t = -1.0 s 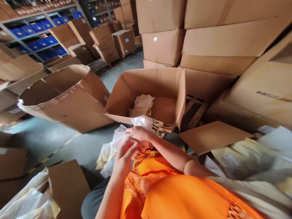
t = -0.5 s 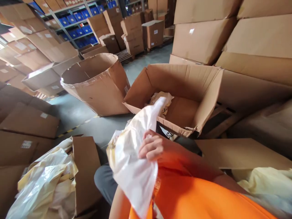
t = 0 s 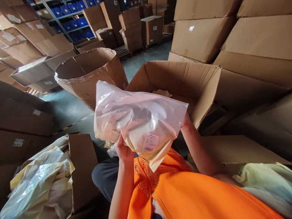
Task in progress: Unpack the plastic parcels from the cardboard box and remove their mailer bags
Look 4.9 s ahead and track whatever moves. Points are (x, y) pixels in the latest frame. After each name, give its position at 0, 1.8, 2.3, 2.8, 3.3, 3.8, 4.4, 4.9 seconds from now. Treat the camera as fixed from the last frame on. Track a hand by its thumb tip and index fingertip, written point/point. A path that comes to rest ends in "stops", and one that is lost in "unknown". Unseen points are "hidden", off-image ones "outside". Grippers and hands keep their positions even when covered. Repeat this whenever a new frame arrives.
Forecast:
white plastic parcel with barcode label: (162, 93) (162, 93) (161, 92) (160, 92) (156, 80) (146, 95) (143, 100) (114, 108)
left hand: (121, 130)/(125, 124) (151, 123)/(141, 121) unknown

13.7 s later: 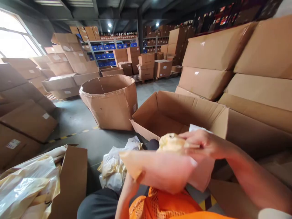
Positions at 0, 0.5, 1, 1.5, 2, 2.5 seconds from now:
white plastic parcel with barcode label: (157, 169) (116, 147) (108, 146) (120, 165) (109, 67) hidden
cream plastic parcel with black lettering: (187, 149) (167, 164) (165, 161) (167, 162) (164, 161) (169, 156)
left hand: (140, 168)/(137, 160) (108, 164)/(113, 152) (97, 170)/(103, 154) (107, 165)/(110, 160) (96, 70)/(115, 81) (156, 171)/(155, 145)
right hand: (185, 149)/(192, 151) (163, 179)/(161, 182) (161, 182)/(158, 182) (160, 184)/(152, 181) (159, 184)/(154, 183) (173, 157)/(175, 160)

